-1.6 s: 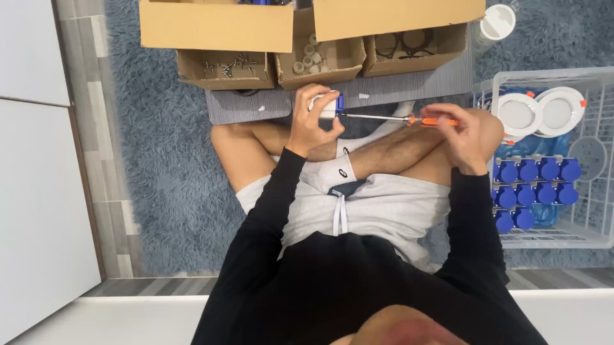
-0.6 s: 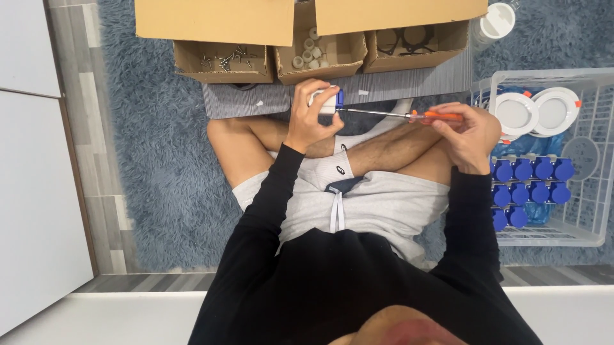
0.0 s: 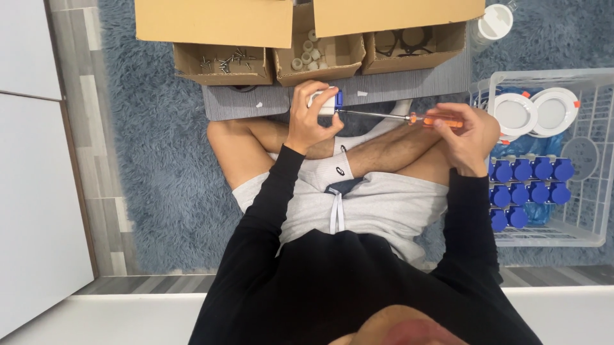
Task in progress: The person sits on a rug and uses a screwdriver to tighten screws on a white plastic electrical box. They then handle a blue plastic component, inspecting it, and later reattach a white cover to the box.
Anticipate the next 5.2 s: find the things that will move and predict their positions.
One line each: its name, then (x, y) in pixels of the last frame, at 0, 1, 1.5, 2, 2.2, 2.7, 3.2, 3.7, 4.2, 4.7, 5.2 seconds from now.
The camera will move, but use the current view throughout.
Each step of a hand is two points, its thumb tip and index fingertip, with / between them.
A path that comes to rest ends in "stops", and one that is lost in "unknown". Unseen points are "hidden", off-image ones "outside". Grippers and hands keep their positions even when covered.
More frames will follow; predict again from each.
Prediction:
orange-handled screwdriver: (409, 118) (407, 116) (409, 117) (413, 122) (417, 121) (421, 114) (420, 108) (410, 113) stops
left hand: (338, 112)/(337, 88) (337, 112)/(337, 87) (338, 108)/(343, 104) (339, 109)/(344, 108) (292, 79)/(294, 82) (280, 75)/(277, 77) (336, 106)/(329, 75) (333, 117)/(335, 104) (340, 110)/(337, 103) (341, 108)/(335, 105) (341, 105)/(338, 103)
right hand: (432, 121)/(439, 103) (433, 114)/(430, 109) (434, 120)/(434, 114) (441, 125)/(440, 120) (447, 129)/(447, 123) (451, 134)/(455, 120) (460, 116)/(461, 109) (454, 114)/(453, 111) (452, 111)/(448, 106) (453, 107)/(449, 102) (431, 116)/(434, 105)

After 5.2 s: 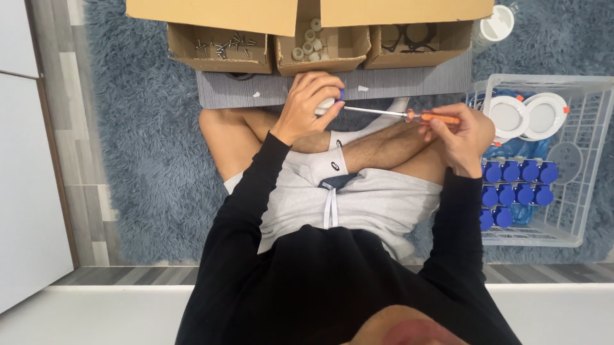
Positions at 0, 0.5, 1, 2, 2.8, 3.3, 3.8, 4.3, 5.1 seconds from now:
right hand: (431, 117)/(434, 106) (434, 113)/(432, 111) (430, 117)/(425, 116) (440, 107)/(422, 110) (431, 119)/(433, 110) (428, 120)/(427, 112) (429, 121)/(427, 112) (432, 120)/(426, 116) (441, 127)/(441, 119)

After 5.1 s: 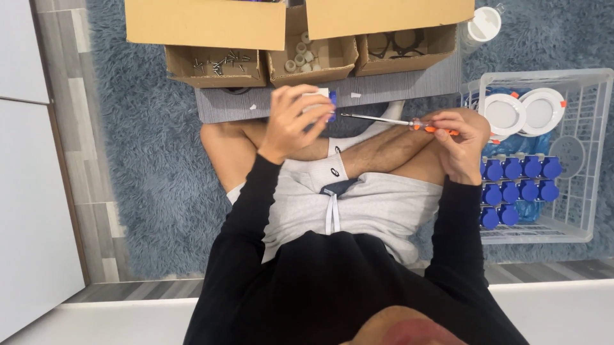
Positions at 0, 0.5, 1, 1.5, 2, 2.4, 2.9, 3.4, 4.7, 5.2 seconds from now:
left hand: (329, 113)/(335, 108) (235, 61)/(229, 61) (332, 115)/(324, 82) (331, 116)/(333, 98) (333, 117)/(332, 109) (332, 117)/(336, 110) stops
right hand: (435, 127)/(435, 120) (436, 135)/(437, 127) (445, 123)/(440, 113) (449, 117)/(442, 111) (443, 118)/(436, 112) (434, 117)/(426, 112) (416, 133)/(420, 115) (417, 129)/(421, 116) (421, 127)/(422, 119) (419, 124)/(416, 117)

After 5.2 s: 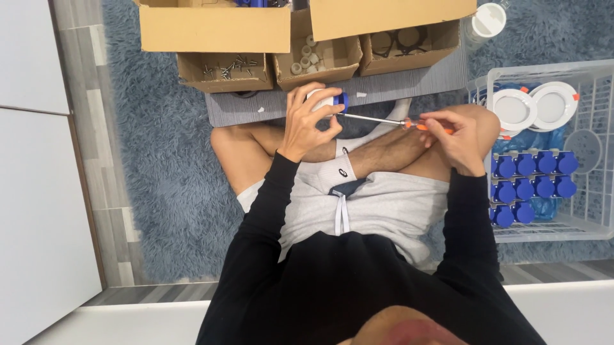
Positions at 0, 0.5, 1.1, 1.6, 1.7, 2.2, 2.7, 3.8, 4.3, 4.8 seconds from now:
orange-handled screwdriver: (403, 123) (404, 119) (403, 121) (404, 120) (404, 121) (404, 122) (406, 120) (403, 126) (404, 128) (416, 129)
left hand: (335, 117)/(344, 109) (336, 116)/(345, 108) (335, 117)/(343, 107) (335, 118)/(345, 109) (335, 119)/(344, 110) (335, 118)/(344, 110) (335, 118)/(344, 113) (335, 116)/(336, 113) (335, 117)/(342, 112) (254, 81)/(252, 84)
right hand: (426, 121)/(423, 114) (420, 130)/(427, 106) (420, 128)/(423, 119) (422, 131)/(427, 126) (421, 129)/(428, 114) (425, 129)/(426, 120) (429, 128)/(427, 111) (425, 134)/(422, 123) (429, 137)/(426, 125) (445, 140)/(442, 128)

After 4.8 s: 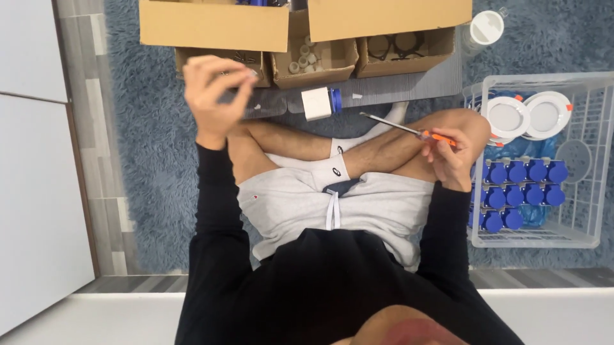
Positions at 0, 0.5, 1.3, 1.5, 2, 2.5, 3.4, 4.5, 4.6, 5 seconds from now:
orange-handled screwdriver: (413, 130) (420, 120) (409, 118) (405, 120) (402, 118) (402, 116) (402, 116) (395, 114) (395, 117) (400, 117)
left hand: (253, 74)/(251, 77) (320, 106)/(316, 88) (337, 119)/(337, 108) (338, 119)/(335, 111) (336, 113)/(338, 106) (337, 112)/(341, 105) (338, 113)/(343, 105) (335, 113)/(340, 104) stops
right hand: (441, 143)/(438, 131) (445, 143)/(448, 128) (447, 126)/(451, 124) (444, 126)/(450, 122) (440, 121)/(445, 116) (439, 120)/(442, 116) (442, 112)/(434, 113) (414, 125)/(418, 108) (422, 115)/(413, 118) (422, 122)/(421, 115)

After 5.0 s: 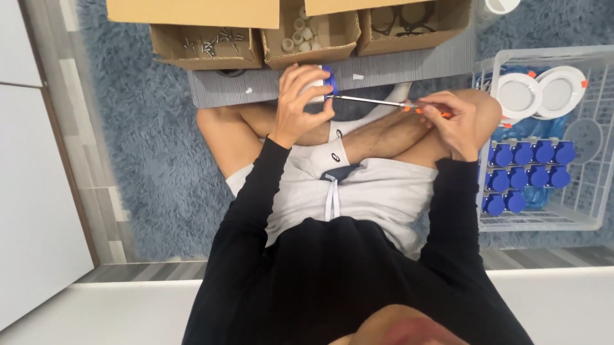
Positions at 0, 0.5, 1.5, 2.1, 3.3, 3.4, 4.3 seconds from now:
orange-handled screwdriver: (399, 104) (399, 108) (373, 116) (338, 143) (331, 143) stops
blue plastic socket cover: (330, 81) (327, 80) (327, 80) (328, 80) (318, 96) (322, 111) (336, 142)
left hand: (330, 99)/(330, 94) (332, 104)/(336, 92) (201, 41)/(196, 49) (325, 105)/(342, 72) (333, 117)/(333, 96) (334, 131)/(336, 112) (348, 157)/(338, 140)
right hand: (422, 109)/(422, 101) (425, 109)/(422, 103) (386, 119)/(388, 111) (340, 158)/(337, 150) (336, 149)/(335, 136) (347, 136)/(347, 121) (352, 123)/(347, 125)

